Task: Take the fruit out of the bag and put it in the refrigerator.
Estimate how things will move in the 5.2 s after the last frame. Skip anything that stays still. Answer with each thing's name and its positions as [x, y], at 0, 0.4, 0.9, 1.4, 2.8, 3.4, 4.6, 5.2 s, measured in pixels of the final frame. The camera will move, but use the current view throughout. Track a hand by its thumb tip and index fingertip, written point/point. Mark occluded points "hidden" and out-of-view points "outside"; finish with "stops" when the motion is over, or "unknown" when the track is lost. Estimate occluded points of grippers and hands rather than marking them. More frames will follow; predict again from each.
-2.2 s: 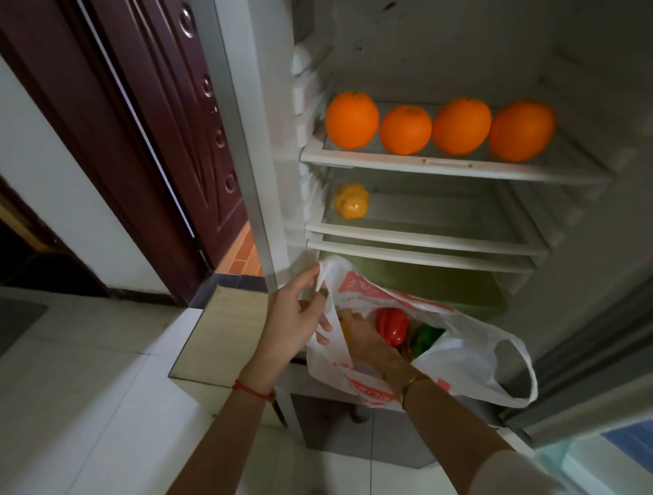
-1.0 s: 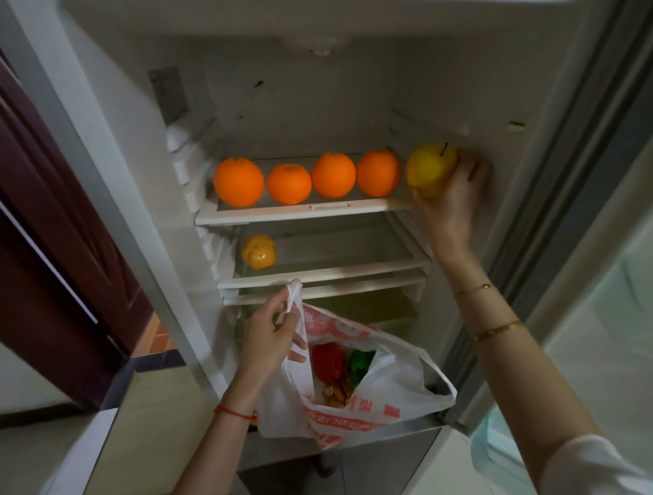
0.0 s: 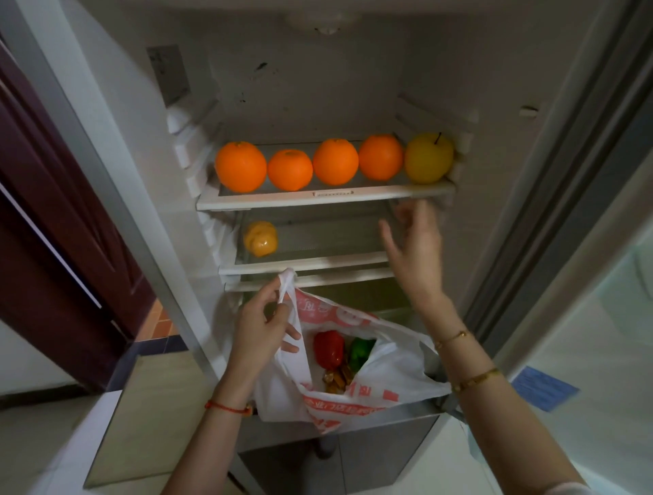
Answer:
red bell pepper: [329, 348] [326, 349] [323, 343] [309, 346] [297, 227] stops
green bell pepper: [359, 352] [359, 352] [359, 352] [359, 352] [359, 352] [354, 355] [334, 269] [341, 224]
white plastic bag with red print: [342, 362] [338, 362] [331, 359] [334, 361] [316, 355] [341, 367] [330, 363] [330, 360]
left hand: [286, 301]/[286, 272] [279, 318]/[274, 291] [266, 328]/[262, 297] [267, 321]/[261, 291] [260, 310]/[259, 283] [284, 320]/[279, 291] [278, 314]/[274, 286] [278, 315]/[274, 285]
right hand: [385, 220]/[399, 212] [324, 344]/[325, 337] [311, 346]/[334, 333] [297, 362]/[314, 326] [301, 248]/[321, 226] [353, 348]/[347, 331] [333, 283]/[349, 256] [329, 232]/[359, 214]

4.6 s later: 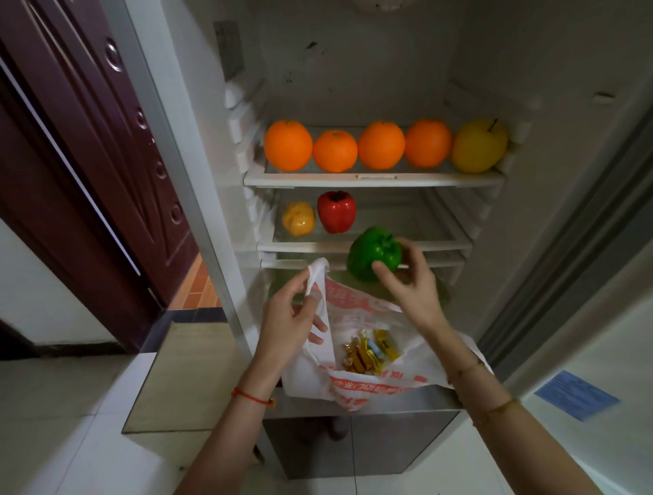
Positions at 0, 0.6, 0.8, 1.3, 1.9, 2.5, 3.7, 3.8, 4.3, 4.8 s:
green bell pepper: [373, 254] [380, 211] stops
white plastic bag with red print: [362, 345] [363, 342] [360, 341] [374, 353] [371, 345] [372, 346] [401, 372] [400, 373] [398, 369] [390, 365]
bunch of yellow and blue wrapped candies: [374, 349] [374, 349] [374, 349] [374, 349] [366, 335] [359, 337] [552, 444] [537, 438] [514, 426] [514, 426]
left hand: [316, 292]/[313, 266] [315, 293]/[313, 265] [315, 295]/[313, 266] [322, 311]/[320, 282] [319, 307]/[318, 276] [322, 305]/[323, 275] [392, 318]/[390, 283] [387, 317]/[384, 284] [374, 315]/[371, 284] [354, 313]/[354, 279]
right hand: [371, 267]/[388, 243] [367, 219]/[399, 203] [388, 225]/[407, 219] [372, 346]/[371, 332] [366, 343]/[368, 345] [355, 348]/[362, 342] [545, 432]/[564, 451] [530, 431]/[545, 453] [539, 436]/[535, 448] [415, 359]/[413, 369]

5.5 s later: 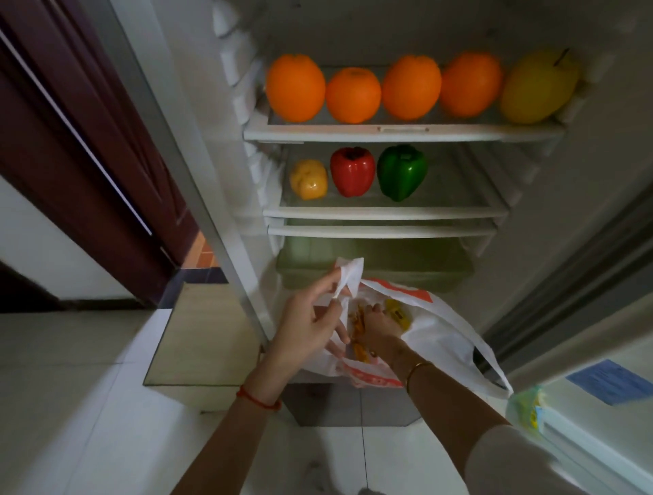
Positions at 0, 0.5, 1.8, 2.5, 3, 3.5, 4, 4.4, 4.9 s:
white plastic bag with red print: [398, 332] [397, 332] [427, 361] [411, 356] [408, 348] [400, 347] [401, 356] [404, 355] [410, 347]
bunch of gold wrapped candies: [359, 332] [366, 319] [536, 412] [541, 414] stops
bunch of yellow and gold wrapped candies: [398, 313] [398, 313] [398, 313] [398, 313] [393, 310] [385, 313] [350, 356] [345, 352] [370, 349]
left hand: [340, 302]/[343, 266] [352, 297]/[357, 259] [426, 307]/[433, 270] [389, 307]/[396, 270] [351, 329]/[359, 291] [330, 338]/[333, 301] [330, 337]/[331, 299] [339, 338]/[340, 300] [361, 314]/[364, 276]
right hand: [360, 326]/[364, 313] [358, 327]/[367, 322] [526, 407]/[550, 424] [467, 367]/[465, 365] [398, 318]/[397, 313] [391, 322]/[395, 300] [345, 360]/[350, 342] [346, 369]/[350, 339] [366, 358]/[373, 339]

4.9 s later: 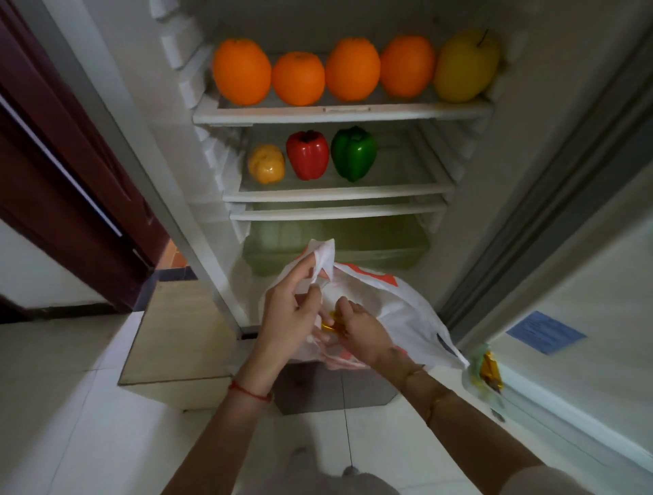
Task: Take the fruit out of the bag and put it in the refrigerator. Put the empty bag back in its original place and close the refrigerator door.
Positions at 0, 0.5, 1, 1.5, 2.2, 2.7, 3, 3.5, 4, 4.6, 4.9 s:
white plastic bag with red print: [362, 312] [361, 308] [367, 307] [366, 309] [357, 305] [303, 324] [234, 368] [184, 395] [168, 371] [208, 325] [212, 320]
bunch of yellow and gold wrapped candies: [335, 324] [502, 336] [518, 383] [506, 380] stops
left hand: [317, 285]/[318, 249] [388, 272]/[392, 233] [401, 273]/[400, 235] [392, 275]/[396, 237] [358, 274]/[354, 239] [221, 339]/[207, 301] [105, 408]/[79, 373] outside outside [117, 327]/[122, 329] [132, 322]/[143, 321]
right hand: [332, 332]/[337, 314] [487, 342]/[511, 345] [510, 373]/[512, 391] [514, 367]/[515, 400] [471, 332]/[476, 338] [370, 303]/[371, 302] [258, 336]/[262, 336] [115, 331]/[123, 340] [125, 271]/[134, 279] [178, 274]/[181, 264] [179, 276]/[186, 261]

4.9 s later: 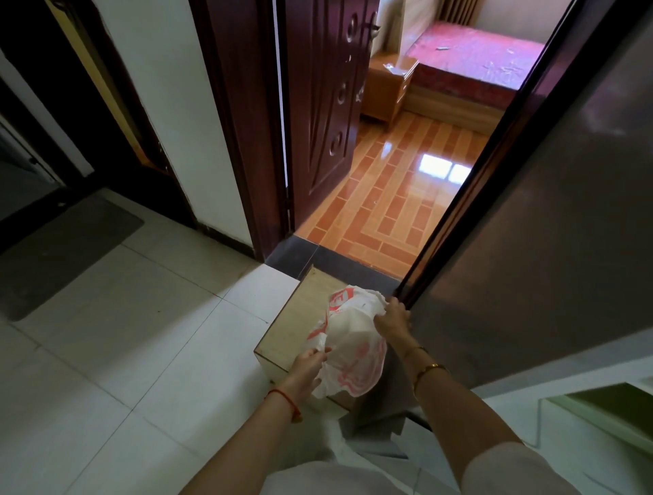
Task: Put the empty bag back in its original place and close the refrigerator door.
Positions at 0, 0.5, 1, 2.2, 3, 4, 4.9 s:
left hand: [329, 352]/[333, 352] [318, 339]/[313, 338] [324, 367]/[334, 337] unknown
right hand: [378, 318]/[385, 301] [386, 315]/[395, 296] [414, 424]/[437, 399] unknown

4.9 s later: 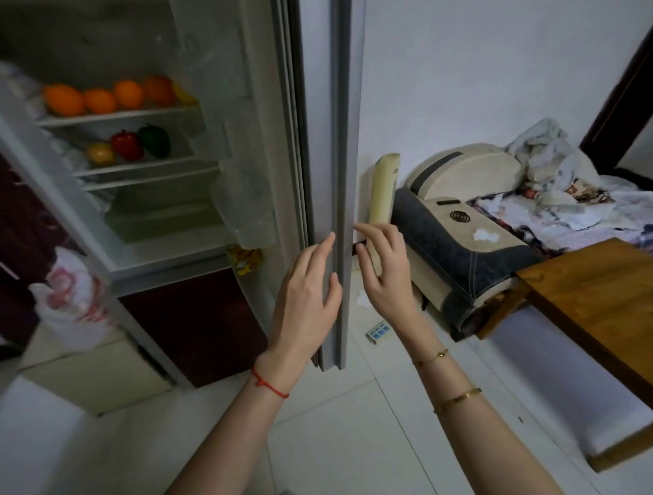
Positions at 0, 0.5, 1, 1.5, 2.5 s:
dark red refrigerator door: [281, 163] [187, 183] [125, 165] [108, 137] [114, 105]
left hand: [334, 273]/[332, 231] [196, 302]/[179, 267] [44, 302]/[4, 260] outside outside
right hand: [363, 245]/[357, 225] [218, 282]/[211, 247] [52, 282]/[54, 236] outside outside

